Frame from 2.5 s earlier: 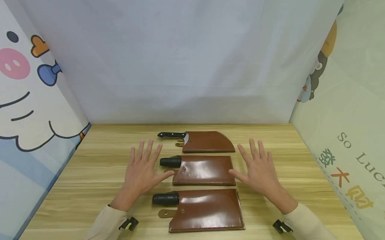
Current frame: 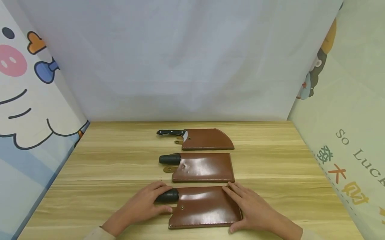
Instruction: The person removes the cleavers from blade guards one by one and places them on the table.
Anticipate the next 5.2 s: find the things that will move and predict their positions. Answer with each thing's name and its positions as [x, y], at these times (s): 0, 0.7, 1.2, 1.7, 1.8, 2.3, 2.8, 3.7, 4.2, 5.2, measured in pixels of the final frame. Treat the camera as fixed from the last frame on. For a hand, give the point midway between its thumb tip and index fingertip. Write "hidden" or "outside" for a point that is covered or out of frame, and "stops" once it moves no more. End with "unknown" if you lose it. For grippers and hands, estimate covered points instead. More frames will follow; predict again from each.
rectangular brown leather blade guard: [206, 207] [206, 207] [206, 206] [206, 204] [206, 203] [207, 200] [207, 201] [210, 199] [213, 199] [219, 200]
left hand: [173, 193] [172, 191] [172, 191] [172, 190] [172, 188] [171, 185] [171, 186] [166, 184] [163, 183] [156, 182]
right hand: [221, 203] [220, 201] [222, 200] [224, 197] [224, 196] [225, 194] [225, 194] [229, 193] [231, 193] [238, 195]

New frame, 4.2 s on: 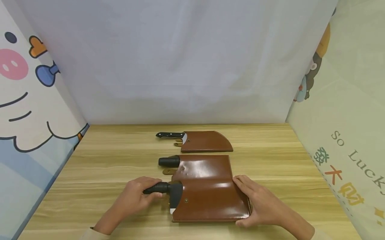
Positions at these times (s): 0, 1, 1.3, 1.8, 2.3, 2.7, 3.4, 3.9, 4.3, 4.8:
black-handled rectangular cleaver: [173, 193] [171, 196] [170, 196] [168, 196] [166, 197] [163, 197] [161, 198] [157, 201] [155, 204] [154, 206]
rectangular brown leather blade guard: [212, 200] [218, 201] [220, 200] [223, 199] [226, 199] [230, 198] [235, 199] [240, 201] [243, 206] [244, 209]
left hand: [162, 185] [155, 183] [152, 183] [148, 183] [145, 183] [142, 183] [137, 184] [133, 186] [132, 189] [131, 192]
right hand: [230, 195] [236, 196] [238, 196] [241, 196] [244, 196] [247, 196] [252, 197] [257, 199] [258, 202] [258, 204]

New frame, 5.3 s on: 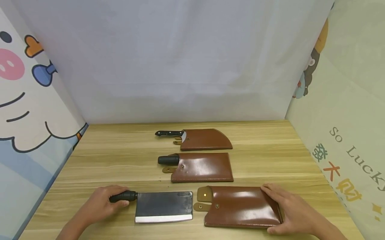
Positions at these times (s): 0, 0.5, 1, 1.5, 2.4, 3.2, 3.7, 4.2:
left hand: [132, 192] [134, 193] [134, 190] [144, 169] [171, 155] stops
right hand: [256, 202] [254, 202] [254, 199] [244, 177] [221, 163] [215, 165] stops

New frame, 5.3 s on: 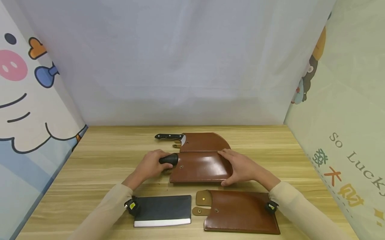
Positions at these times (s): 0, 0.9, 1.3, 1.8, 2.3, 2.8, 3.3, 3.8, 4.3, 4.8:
rectangular brown leather blade guard: [202, 167] [203, 167] [202, 167] [202, 169] [206, 168] [206, 168] [208, 168] [209, 168] [211, 169] [214, 168]
left hand: [172, 159] [172, 157] [171, 157] [170, 159] [169, 158] [169, 158] [165, 157] [161, 157] [159, 156] [155, 156]
right hand: [216, 164] [220, 165] [219, 165] [219, 166] [222, 166] [222, 166] [223, 166] [224, 166] [226, 167] [230, 166]

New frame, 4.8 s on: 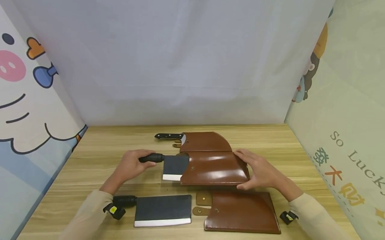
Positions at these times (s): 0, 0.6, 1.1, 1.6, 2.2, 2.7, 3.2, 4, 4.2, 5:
black-handled rectangular cleaver: [172, 165] [170, 166] [168, 165] [166, 164] [164, 164] [161, 165] [159, 169] [157, 175] [157, 176] [157, 178]
rectangular brown leather blade guard: [215, 168] [219, 168] [222, 167] [225, 167] [228, 167] [232, 167] [234, 168] [235, 171] stops
left hand: [156, 156] [152, 155] [148, 155] [145, 154] [141, 155] [137, 156] [135, 160] [134, 164] [134, 165] [136, 168]
right hand: [230, 166] [235, 166] [237, 166] [240, 166] [243, 166] [246, 166] [246, 167] stops

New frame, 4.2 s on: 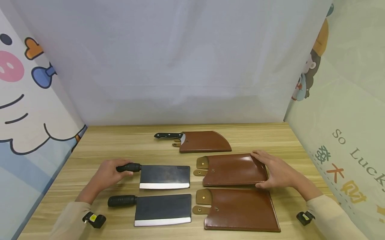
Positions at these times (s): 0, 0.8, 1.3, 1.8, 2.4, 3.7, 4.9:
left hand: [134, 164] [136, 168] [138, 159] [154, 141] [163, 132] [167, 135] [166, 134]
right hand: [247, 165] [248, 167] [246, 162] [236, 150] [221, 139] [213, 142] [217, 142]

